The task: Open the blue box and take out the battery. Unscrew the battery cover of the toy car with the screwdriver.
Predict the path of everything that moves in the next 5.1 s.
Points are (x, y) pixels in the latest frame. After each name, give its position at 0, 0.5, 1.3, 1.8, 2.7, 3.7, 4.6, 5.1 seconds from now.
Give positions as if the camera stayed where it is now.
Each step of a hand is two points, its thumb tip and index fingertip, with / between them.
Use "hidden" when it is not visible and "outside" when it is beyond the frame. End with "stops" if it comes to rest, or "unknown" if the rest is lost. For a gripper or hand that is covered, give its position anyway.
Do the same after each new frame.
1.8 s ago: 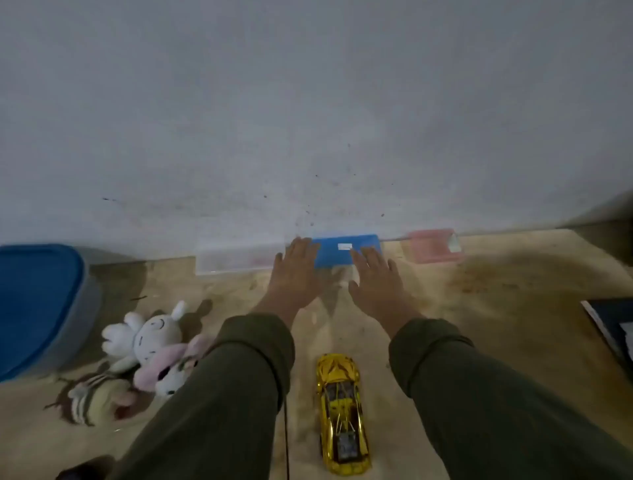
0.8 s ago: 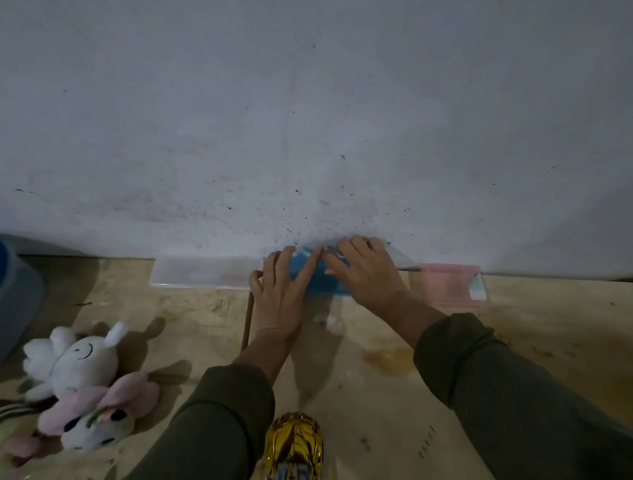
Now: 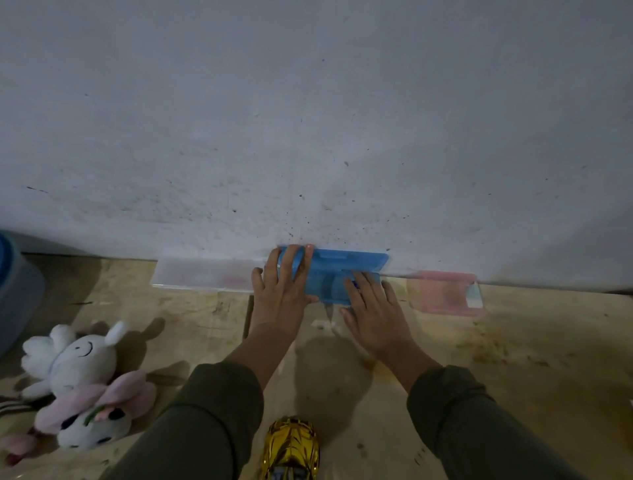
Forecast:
left hand: (316, 298)/(301, 245) (317, 294)/(304, 245) (312, 297)/(302, 247) (309, 309)/(300, 264) (298, 314)/(301, 273) (176, 278)/(181, 255) (173, 283)/(169, 231) (190, 289)/(173, 235)
right hand: (345, 299)/(354, 290) (337, 313)/(346, 292) (321, 325)/(328, 312) (320, 306)/(326, 269) (325, 287)/(333, 284) (221, 295)/(212, 260) (190, 285)/(211, 273) (192, 298)/(195, 276)

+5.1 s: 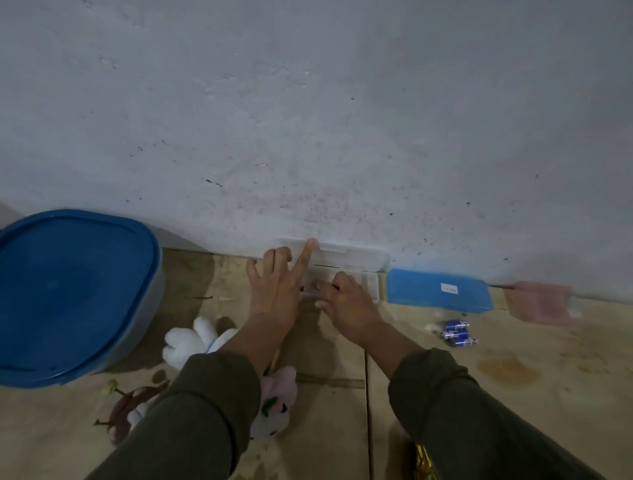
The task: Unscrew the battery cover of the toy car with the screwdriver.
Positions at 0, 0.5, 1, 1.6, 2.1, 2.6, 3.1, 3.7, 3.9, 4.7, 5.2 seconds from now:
gold toy car: (422, 463) (422, 463) (422, 463) (421, 458) (438, 470) (440, 457) (448, 460) outside outside (437, 475) outside
red and clear screwdriver: (309, 290) hidden hidden hidden hidden outside outside outside outside outside outside
left hand: (309, 289)/(308, 234) (313, 298)/(295, 240) (472, 471)/(448, 399) outside/(462, 456) outside/(461, 443) outside/(446, 439) outside/(494, 464) outside outside outside/(459, 477) outside
right hand: (316, 297)/(313, 276) (357, 284)/(360, 248) (517, 469)/(529, 427) outside/(522, 460) (491, 470)/(471, 418) (493, 468)/(481, 385) (479, 421)/(462, 376) (509, 440)/(488, 399) (539, 434)/(507, 400) (578, 438)/(592, 389) (573, 442)/(587, 394)

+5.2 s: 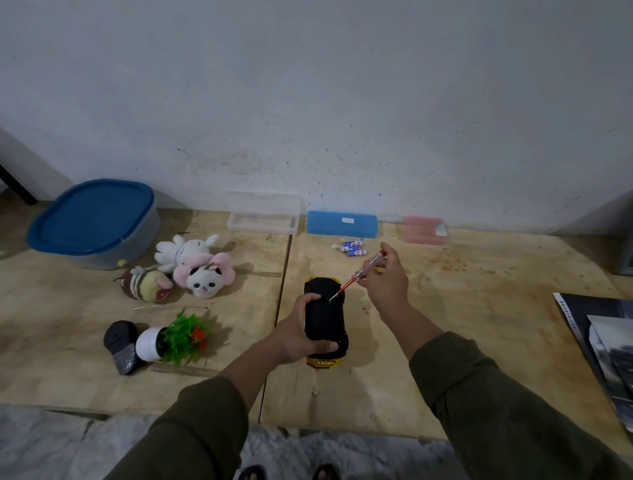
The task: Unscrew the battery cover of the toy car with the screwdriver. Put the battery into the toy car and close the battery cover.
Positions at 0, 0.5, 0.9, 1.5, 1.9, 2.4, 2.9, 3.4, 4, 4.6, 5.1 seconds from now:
gold toy car: (325, 322) (327, 325) (334, 326) (329, 315) (328, 316) (327, 318) (327, 316) (328, 314) (319, 317) (329, 324) (338, 321)
red and clear screwdriver: (358, 275) (350, 272) (330, 266) (342, 260) (338, 260) (341, 262) (345, 261) (347, 259) (373, 347) (371, 356) (371, 356)
black battery cover: (325, 319) (327, 321) (334, 321) (329, 311) (329, 311) (327, 313) (328, 312) (329, 310) (318, 313) (329, 321) (395, 331)
left hand: (340, 347)/(320, 296) (338, 350)/(320, 299) (343, 350)/(330, 301) (337, 336)/(323, 292) (332, 337)/(325, 293) (331, 338)/(324, 295) (331, 338)/(324, 294) (331, 336)/(325, 292) (323, 339)/(316, 294) (331, 345)/(327, 300) (341, 343)/(333, 292)
right hand: (369, 263)/(383, 241) (357, 258)/(359, 229) (314, 266)/(312, 247) (329, 247)/(327, 232) (328, 251)/(326, 234) (339, 251)/(330, 235) (338, 248)/(333, 229) (343, 242)/(342, 221) (371, 306)/(382, 280) (338, 307)/(346, 275) (400, 326)/(411, 298)

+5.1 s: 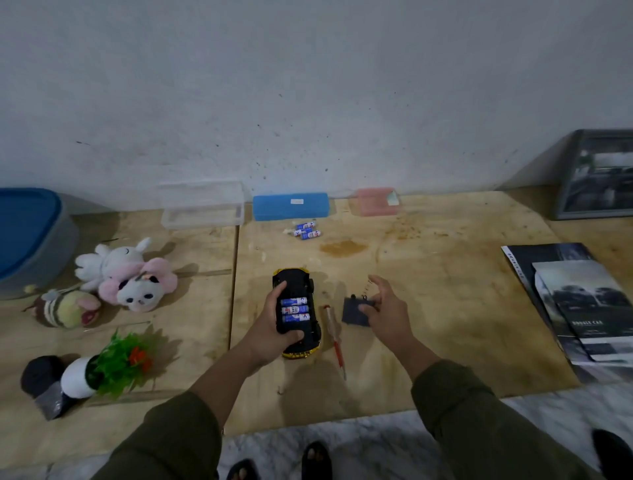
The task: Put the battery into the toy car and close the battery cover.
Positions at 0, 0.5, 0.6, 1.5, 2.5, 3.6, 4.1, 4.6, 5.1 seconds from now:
gold toy car: (296, 313) (281, 291) (277, 284) (262, 269) (276, 266) (259, 216) (259, 226) (268, 243) (264, 258)
blue AA battery: (295, 302) (277, 283) (272, 275) (234, 223) hidden (280, 220) (274, 217) (251, 216) (250, 226)
blue AA battery: (295, 310) (277, 292) (272, 285) (234, 262) (258, 249) hidden (265, 212) hidden hidden
blue AA battery: (296, 318) (277, 300) (272, 294) (232, 271) (256, 256) (246, 213) (239, 222) (227, 229) hidden
left hand: (302, 335)/(287, 283) (294, 318)/(269, 264) (287, 313)/(262, 256) (230, 290)/(236, 229) (263, 279)/(262, 220) (264, 230)/(220, 174) (248, 244)/(221, 179) (247, 265)/(232, 193) (249, 282)/(221, 211)
right hand: (360, 306)/(369, 275) (288, 285)/(289, 273) (286, 278)/(285, 267) (237, 219)/(245, 224) (256, 253)/(240, 241) (256, 211)/(257, 205) (247, 224)/(249, 211) (225, 211)/(228, 220) (217, 233)/(242, 182)

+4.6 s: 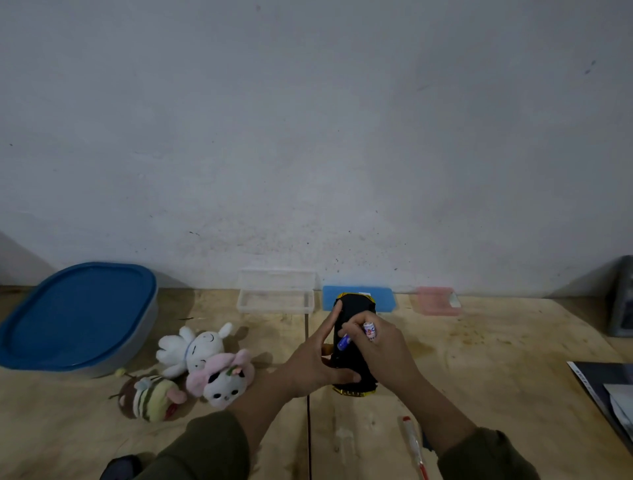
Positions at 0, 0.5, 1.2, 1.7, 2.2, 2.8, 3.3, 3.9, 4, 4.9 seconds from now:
small pink plastic box: (438, 301) (438, 301) (438, 301) (438, 301) (438, 301) (436, 296) (438, 295) (443, 288) (443, 287) (438, 301)
gold toy car: (353, 343) (348, 361) (362, 400) (345, 415) (344, 406) stops
blue AA battery: (370, 331) (363, 338) (390, 366) (379, 394) hidden hidden hidden hidden hidden hidden
left hand: (358, 379)/(343, 302) (358, 396)/(326, 316) (385, 403)/(351, 358) (378, 431)/(353, 385) (403, 359)/(394, 321) (429, 308)/(423, 287) (438, 307)/(430, 279) (443, 304)/(437, 266) (443, 302)/(438, 266) (435, 319)/(433, 294)
right hand: (344, 323)/(345, 331) (331, 342)/(354, 293) (366, 378)/(363, 341) (365, 414)/(353, 373) (438, 333)/(434, 305) (435, 302)/(431, 289) (452, 324)/(444, 303) (428, 309)/(429, 302) (426, 303)/(422, 300) (450, 316)/(448, 305)

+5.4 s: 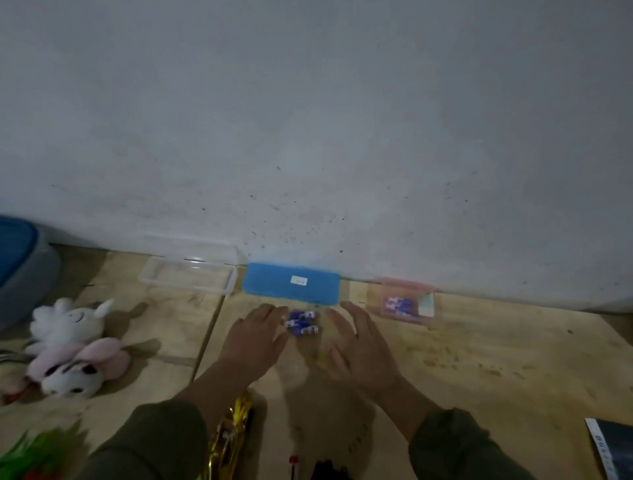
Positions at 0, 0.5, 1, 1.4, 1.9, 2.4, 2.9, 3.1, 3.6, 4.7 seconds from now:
gold toy car: (228, 442) (228, 442) (228, 442) (228, 442) (229, 438) (213, 420) (168, 385) (158, 375) (162, 396) (196, 328)
bunch of blue batteries: (302, 323) (295, 323) (292, 343) (290, 360) (258, 423) (244, 381) (187, 324) (188, 324) (159, 321) (191, 319)
left hand: (289, 327)/(288, 304) (259, 341)/(251, 304) (257, 345)/(252, 306) (244, 363)/(238, 321) outside/(227, 407) (202, 477)/(185, 362) (97, 456)/(133, 327) (76, 448)/(96, 310) outside/(126, 309) (171, 390)/(143, 264)
right hand: (328, 334)/(332, 311) (275, 342)/(292, 310) (276, 332)/(282, 318) (262, 371)/(282, 355) (230, 458)/(221, 380) (204, 419)/(205, 352) (123, 364)/(152, 297) (128, 355)/(162, 295) (109, 306)/(141, 328) (160, 333)/(169, 319)

